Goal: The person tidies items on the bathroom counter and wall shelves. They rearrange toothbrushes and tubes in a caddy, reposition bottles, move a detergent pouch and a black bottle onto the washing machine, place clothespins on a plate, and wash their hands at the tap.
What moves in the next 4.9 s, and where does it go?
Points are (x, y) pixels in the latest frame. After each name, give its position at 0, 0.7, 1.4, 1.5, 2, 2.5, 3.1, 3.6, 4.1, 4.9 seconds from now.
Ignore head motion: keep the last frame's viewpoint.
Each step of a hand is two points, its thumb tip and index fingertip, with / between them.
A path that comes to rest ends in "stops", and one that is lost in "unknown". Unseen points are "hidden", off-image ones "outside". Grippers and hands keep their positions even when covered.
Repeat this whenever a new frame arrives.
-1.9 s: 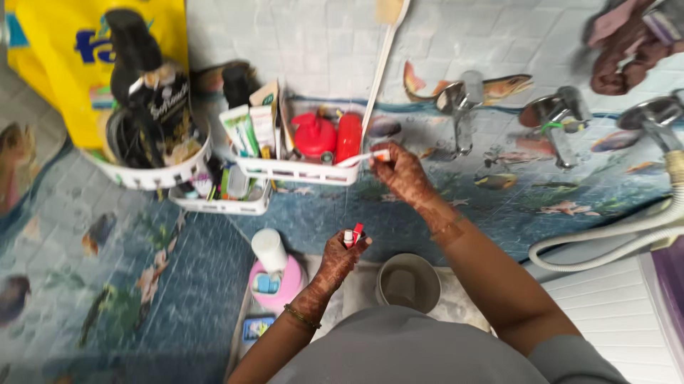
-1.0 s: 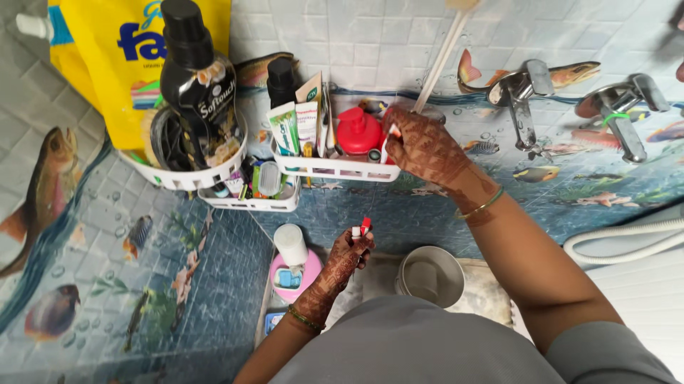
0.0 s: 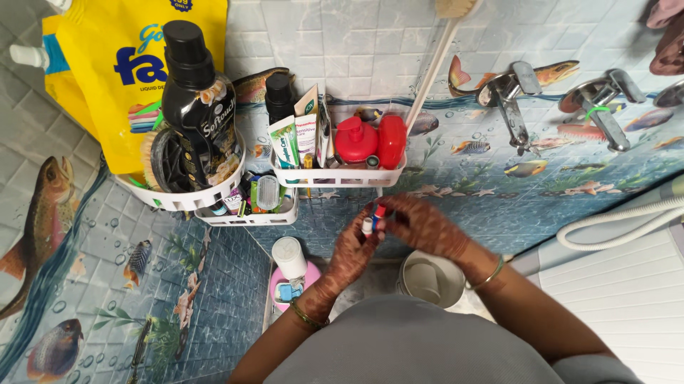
bunch of red, blue and white toothbrushes: (374, 221) (382, 234) (358, 218) (349, 210) (291, 165) (253, 162) (274, 140) (261, 134) (249, 131) (253, 139)
left hand: (382, 233)/(371, 206) (389, 249)/(357, 205) (355, 226)/(352, 214) (345, 223)/(338, 206) (291, 205)/(276, 187) (262, 174)/(264, 167) (276, 152)/(265, 150) (269, 146)/(258, 153) (256, 155)/(253, 151) (259, 160)/(255, 152)
right hand: (381, 226)/(378, 202) (382, 246)/(379, 234) (363, 226)/(361, 212) (358, 213)/(355, 198) (305, 174)/(295, 157) (298, 206)/(282, 166) (320, 241)/(306, 206) (312, 192)/(311, 149) (292, 179)/(275, 140) (298, 178)/(287, 144)

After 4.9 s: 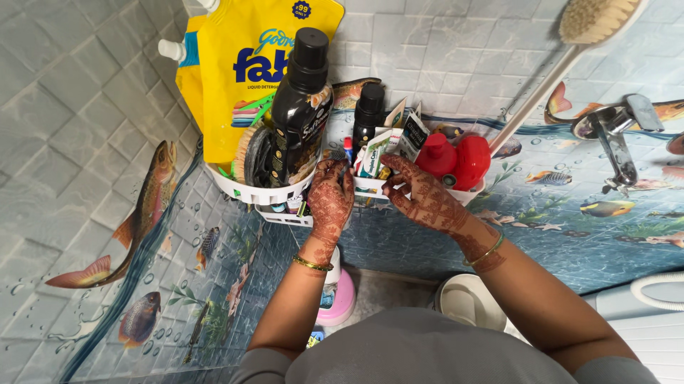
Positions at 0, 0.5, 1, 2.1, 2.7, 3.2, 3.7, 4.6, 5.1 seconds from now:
bunch of red, blue and white toothbrushes: (348, 150) (344, 153) (347, 159) (352, 169) (349, 174) (349, 168) stops
green and white toothpaste tube: (373, 156) (369, 156) (371, 157) (390, 168) (368, 163) (369, 156) stops
left hand: (349, 171)/(346, 163) (343, 176)/(335, 158) (349, 173)/(340, 137) (341, 172)/(348, 155) (348, 187)/(348, 167) (355, 203)/(352, 183) (508, 290)/(530, 285) outside (652, 329)/(670, 323)
right hand: (388, 193)/(381, 160) (396, 198)/(387, 168) (394, 211)/(385, 182) (392, 212)/(385, 182) (390, 207)/(371, 181) (412, 223)/(401, 195) (628, 329)/(631, 297) outside outside

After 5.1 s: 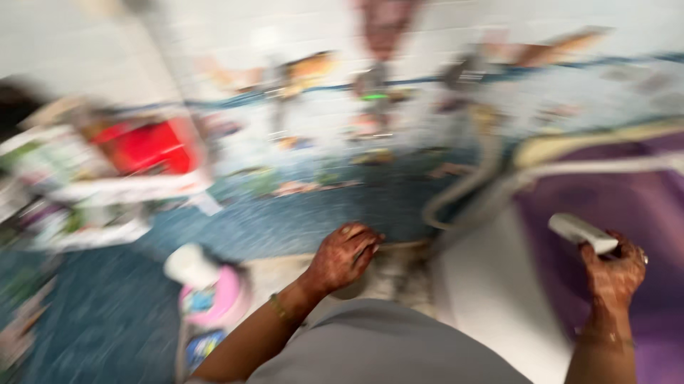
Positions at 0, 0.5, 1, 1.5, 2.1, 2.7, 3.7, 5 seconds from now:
green and white toothpaste tube: (46, 159) (46, 159) (46, 159) (46, 159) (46, 159) (71, 155) (67, 157) (57, 158)
grey pumice stone: (582, 233) (295, 227) (186, 254) (138, 212) (11, 167) (39, 172) (37, 166) (37, 166)
yellow razor: hidden hidden hidden (99, 162) (5, 229) (102, 220) (120, 217) (135, 129)
left hand: (373, 248)/(380, 240) (123, 201)/(115, 193) (143, 171)/(132, 186) (110, 164)/(97, 171) (24, 225)/outside (112, 221)/(104, 218) (128, 218)/(122, 217) (147, 216)/(144, 197)
right hand: (581, 242)/(604, 236) (327, 239)/(325, 212) (242, 267)/(234, 237) (216, 222)/(208, 182) (137, 178)/(97, 170) (145, 171)/(105, 163) (128, 167)/(99, 144) (143, 126)/(139, 95)

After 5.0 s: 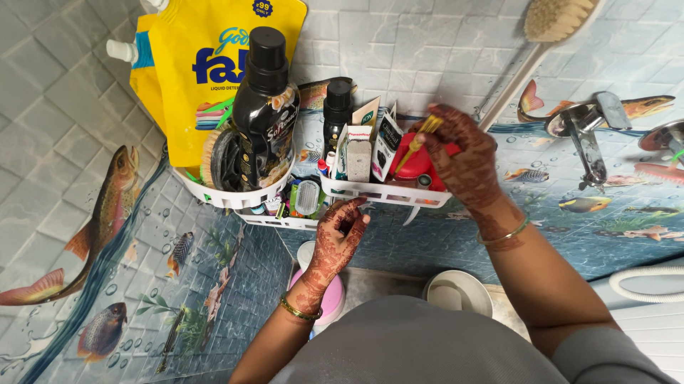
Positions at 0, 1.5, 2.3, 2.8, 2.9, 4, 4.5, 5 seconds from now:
yellow razor: (419, 140) (404, 124) stops
black Softouch bottle: (265, 110) (265, 110) (271, 106) (275, 107) (275, 107) (322, 102) (405, 161) (552, 209)
oval scrub brush: (222, 159) (222, 159) (231, 148) (231, 139) (231, 138) (244, 148) (243, 143) (251, 140)
left hand: (368, 219)/(366, 200) (308, 194)/(292, 178) (298, 141)/(244, 119) (296, 153)/(247, 120) (292, 158)/(247, 123) (249, 164)/(226, 141) (249, 161)/(220, 141) (251, 155)/(214, 140)
right hand: (420, 137)/(430, 108) (422, 141)/(430, 114) (405, 193)/(407, 167) (333, 184)/(343, 126) (301, 175)/(331, 105) (298, 141)/(336, 88) (369, 205)/(377, 166) (476, 243)/(483, 199)

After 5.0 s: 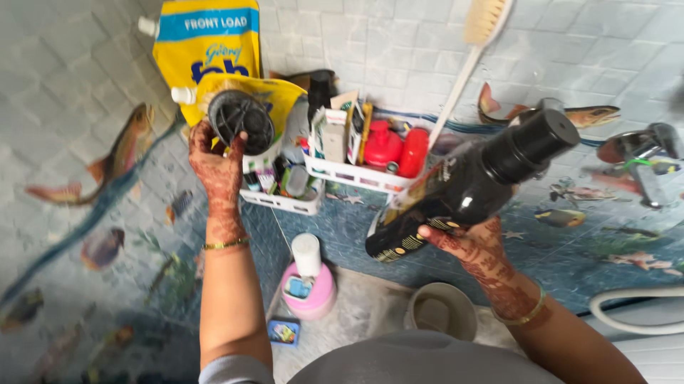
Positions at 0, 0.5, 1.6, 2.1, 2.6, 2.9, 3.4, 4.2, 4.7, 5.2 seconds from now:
black Softouch bottle: (465, 190) (654, 295) outside outside outside outside outside outside outside outside
oval scrub brush: (239, 118) (416, 194) outside outside outside outside outside outside stops
left hand: (243, 135)/(214, 119) (406, 207)/(387, 182) outside outside outside outside outside outside outside outside
right hand: (426, 233)/(439, 194) (581, 323)/(612, 287) outside outside outside outside outside outside outside outside

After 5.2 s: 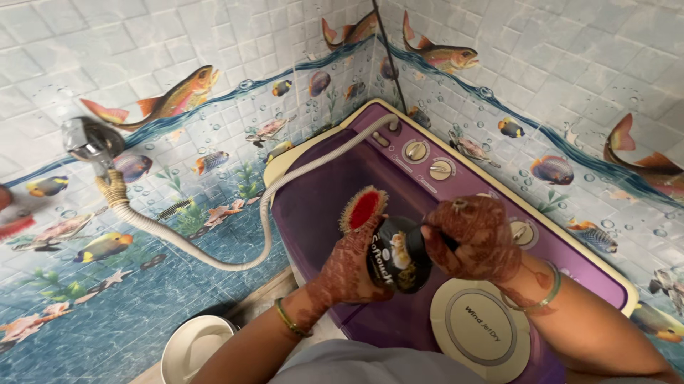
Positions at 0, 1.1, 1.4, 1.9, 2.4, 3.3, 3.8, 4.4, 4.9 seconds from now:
black Softouch bottle: (400, 254) (281, 260) (283, 256) (275, 296) (272, 292) (275, 321) (279, 288) (267, 295) (271, 292)
left hand: (393, 291)/(387, 213) (303, 274)/(277, 228) (295, 271)/(271, 223) (285, 319)/(290, 260) (284, 317)/(247, 263) (280, 348)/(288, 277) (286, 317)/(254, 257) stops
right hand: (424, 230)/(430, 228) (330, 236)/(323, 223) (307, 224)/(306, 217) (302, 255)/(292, 248) (283, 250)/(271, 241) (290, 273)/(284, 266) (300, 252)/(295, 240) (287, 270)/(255, 246) (297, 274)/(283, 241)

